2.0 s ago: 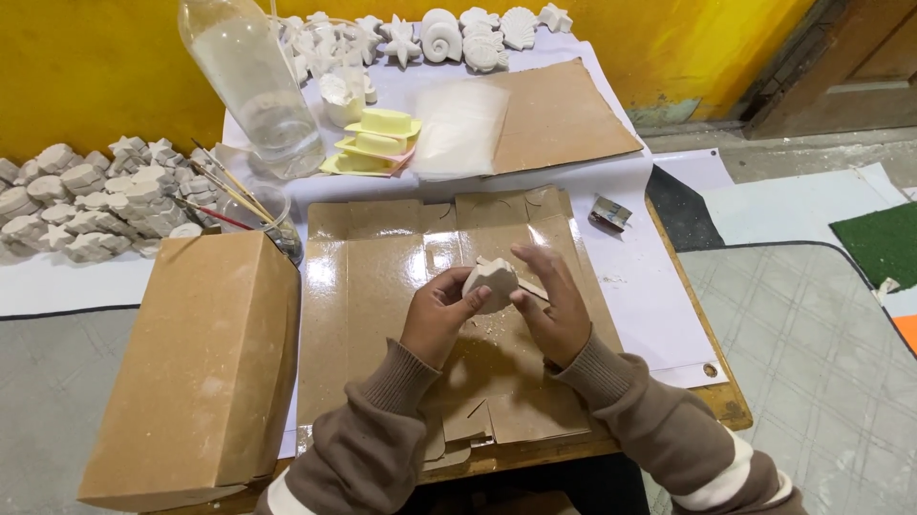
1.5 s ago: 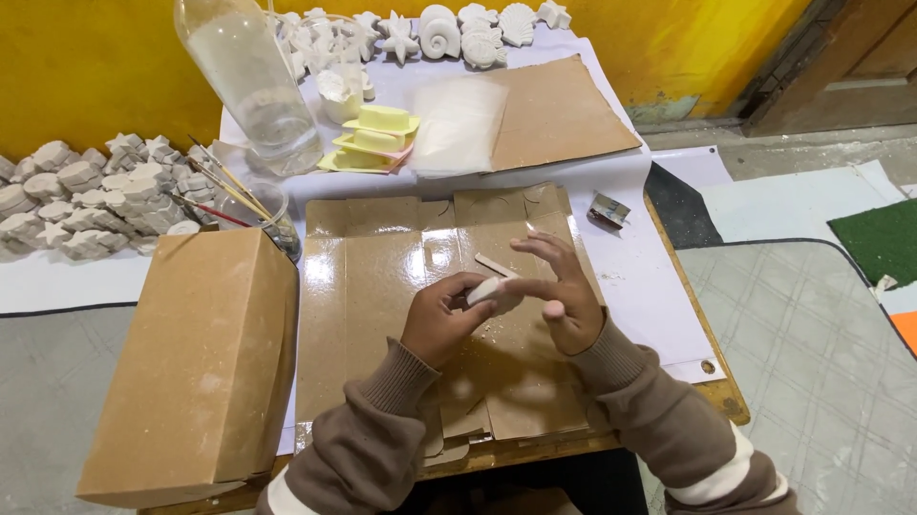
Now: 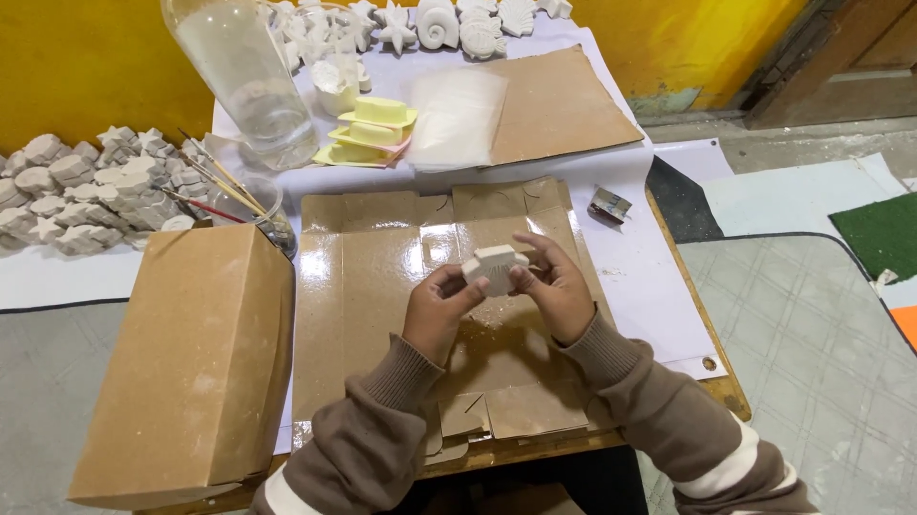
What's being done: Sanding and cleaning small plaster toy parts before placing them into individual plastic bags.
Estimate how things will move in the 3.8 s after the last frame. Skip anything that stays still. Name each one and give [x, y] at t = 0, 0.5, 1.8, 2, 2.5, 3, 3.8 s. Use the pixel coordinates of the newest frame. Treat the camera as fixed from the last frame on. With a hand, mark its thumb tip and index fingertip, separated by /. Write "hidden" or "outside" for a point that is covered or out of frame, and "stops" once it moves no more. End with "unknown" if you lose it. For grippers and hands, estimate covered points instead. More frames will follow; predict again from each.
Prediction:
white plaster scallop shell: [494, 270] [481, 279] [472, 290] [457, 278] [479, 283] [484, 291] [496, 286]
left hand: [491, 286]/[479, 271] [465, 267]/[463, 259] [456, 264]/[469, 265] [450, 267]/[451, 270] [492, 297]/[477, 271] [489, 304]/[468, 263] [501, 304]/[488, 279]
right hand: [513, 270]/[518, 234] [529, 306]/[496, 243] [539, 291]/[501, 273] [511, 277]/[514, 260] [550, 321]/[489, 271] [530, 297]/[495, 259] [509, 299]/[508, 275]

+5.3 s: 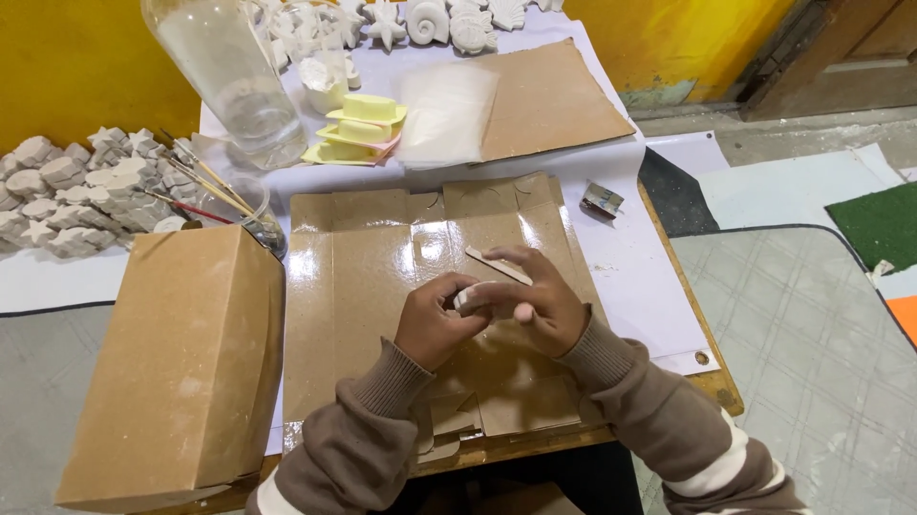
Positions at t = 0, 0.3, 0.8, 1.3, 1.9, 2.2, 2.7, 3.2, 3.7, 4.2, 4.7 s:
white plaster scallop shell: [470, 299] [470, 305] [485, 304] [472, 305] [476, 303] [480, 305] [478, 297] [468, 280] [467, 277] [460, 273] [459, 274]
left hand: [494, 312]/[485, 291] [498, 317]/[492, 297] [498, 318]/[490, 299] [501, 316]/[490, 295] [493, 319]/[485, 297] [490, 319]/[481, 302] [461, 272]/[486, 275] [428, 260]/[465, 266] [434, 261]/[465, 265] [459, 271]/[463, 256] [459, 287]/[450, 281]
right hand: [530, 320]/[470, 288] [531, 327]/[468, 295] [506, 303]/[490, 255] [519, 328]/[475, 289] [526, 344]/[473, 302] [526, 326]/[481, 278] [503, 319]/[473, 262] [500, 341]/[461, 281] [504, 353]/[466, 328] [499, 293]/[490, 282] [222, 201]/[196, 167]

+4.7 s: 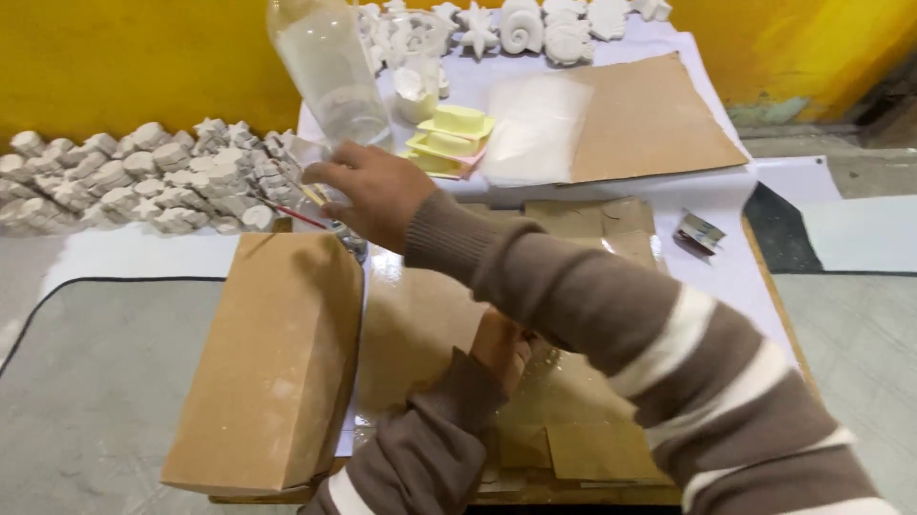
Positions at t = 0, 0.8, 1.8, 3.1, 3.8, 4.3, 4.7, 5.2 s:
red paintbrush with yellow band: [298, 216] [511, 146] [726, 340] [659, 379] [665, 401] [647, 397] [649, 404] [641, 411]
left hand: [537, 312]/[528, 305] [527, 303]/[539, 285] [537, 323]/[533, 276] [540, 324]/[521, 271] [540, 326]/[520, 268] [539, 329]/[520, 274] [540, 328]/[519, 274] [548, 332]/[525, 273]
right hand: [321, 209]/[303, 176] [487, 133]/[499, 117] [659, 340]/[630, 329] [591, 344]/[590, 333] [593, 362]/[593, 344] [574, 353]/[578, 346] [578, 354]/[580, 348] [575, 360]/[573, 354]

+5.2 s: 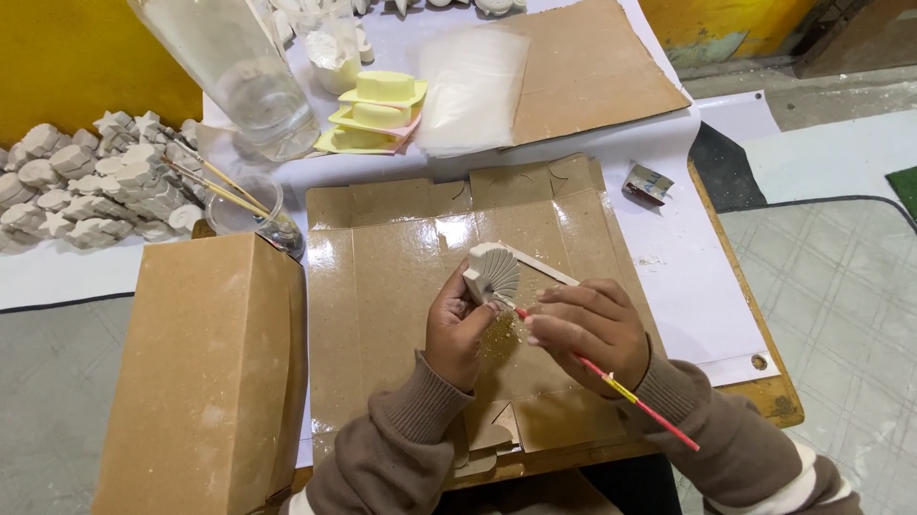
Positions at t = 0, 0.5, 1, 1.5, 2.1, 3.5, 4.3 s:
red paintbrush with yellow band: [600, 373] [609, 339] [624, 313] [615, 358] [617, 312] [603, 349] [617, 333]
left hand: [502, 306]/[473, 246] [498, 306]/[473, 249] [497, 306]/[472, 248] [498, 305]/[471, 249] [498, 307]/[473, 252] [501, 316]/[483, 262] [505, 315]/[484, 256]
right hand: [530, 333]/[528, 326] [542, 298]/[538, 291] [565, 284]/[566, 278] [543, 317]/[545, 307] [561, 282]/[565, 279] [534, 319]/[542, 313] [554, 299]/[553, 295]

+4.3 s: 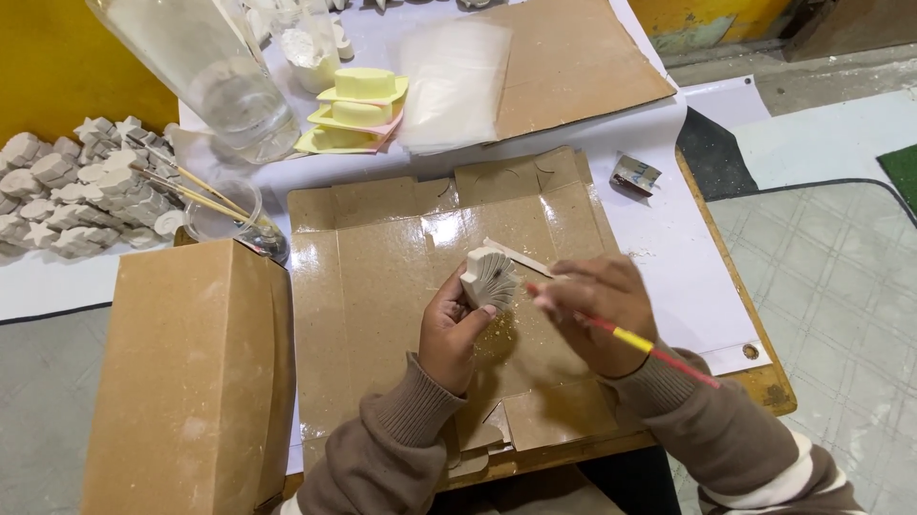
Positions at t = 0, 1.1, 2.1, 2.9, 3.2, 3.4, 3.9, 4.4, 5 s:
white plaster scallop shell: [489, 280] [501, 286] [499, 289] [505, 290] [503, 291] [501, 289] [494, 285] [486, 279] hidden
red paintbrush with yellow band: [609, 329] [621, 330] [627, 313] [630, 329] [625, 337] [642, 330] [614, 300] [369, 70] [227, 194]
left hand: [497, 313]/[475, 254] [506, 318]/[489, 257] [502, 319]/[487, 258] [509, 323]/[493, 261] [505, 321]/[489, 259] [505, 322]/[488, 262] [499, 316]/[484, 260] [485, 304]/[489, 268] [451, 282]/[452, 265]
right hand: [545, 296]/[544, 292] [542, 294]/[543, 288] [560, 281]/[559, 272] [550, 300]/[552, 287] [543, 307]/[548, 297] [555, 302]/[560, 296] [551, 278]/[549, 275] [351, 114]/[315, 117] [222, 182]/[212, 203]

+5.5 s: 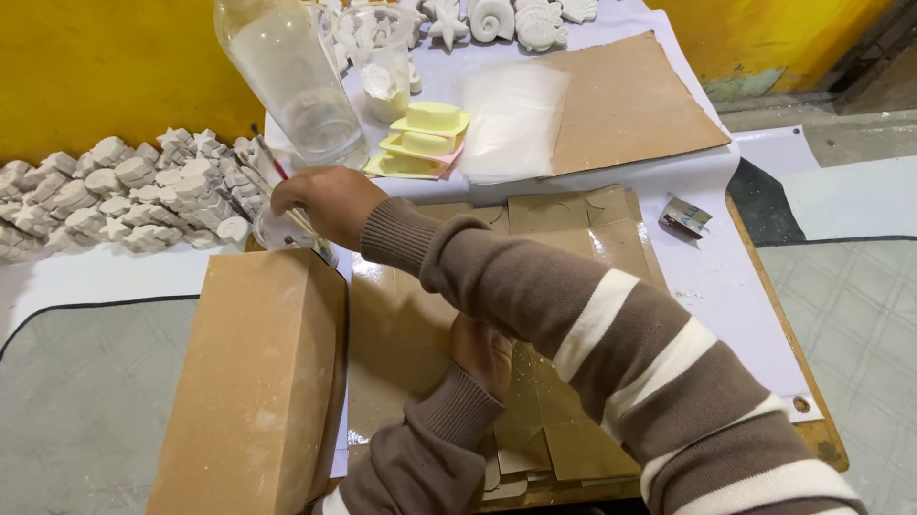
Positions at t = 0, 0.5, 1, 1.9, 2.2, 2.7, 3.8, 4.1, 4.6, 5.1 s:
white plaster scallop shell: hidden hidden [501, 292] [500, 292] [489, 287] [481, 279] [593, 291] [564, 326] [581, 297] [579, 307]
clear plastic bag: hidden hidden hidden [512, 118] [528, 110] [553, 295] [552, 286] [519, 333] [538, 345] [534, 347]
left hand: [488, 286]/[496, 275] [489, 283]/[494, 264] [500, 310]/[493, 278] [499, 307]/[492, 274] [478, 285]/[485, 273] [463, 262]/[479, 260] [506, 282]/[504, 253] [478, 269]/[466, 239] [520, 298]/[504, 243] [513, 292]/[487, 242]
right hand: [299, 196]/[275, 211] [300, 225]/[290, 233] [478, 139]/[490, 123] [522, 129]/[525, 130] [582, 97]/[575, 98] [578, 345]/[580, 341] [585, 281]/[574, 275] [569, 316]/[557, 313] [589, 288]/[569, 275] [579, 299]/[567, 288]

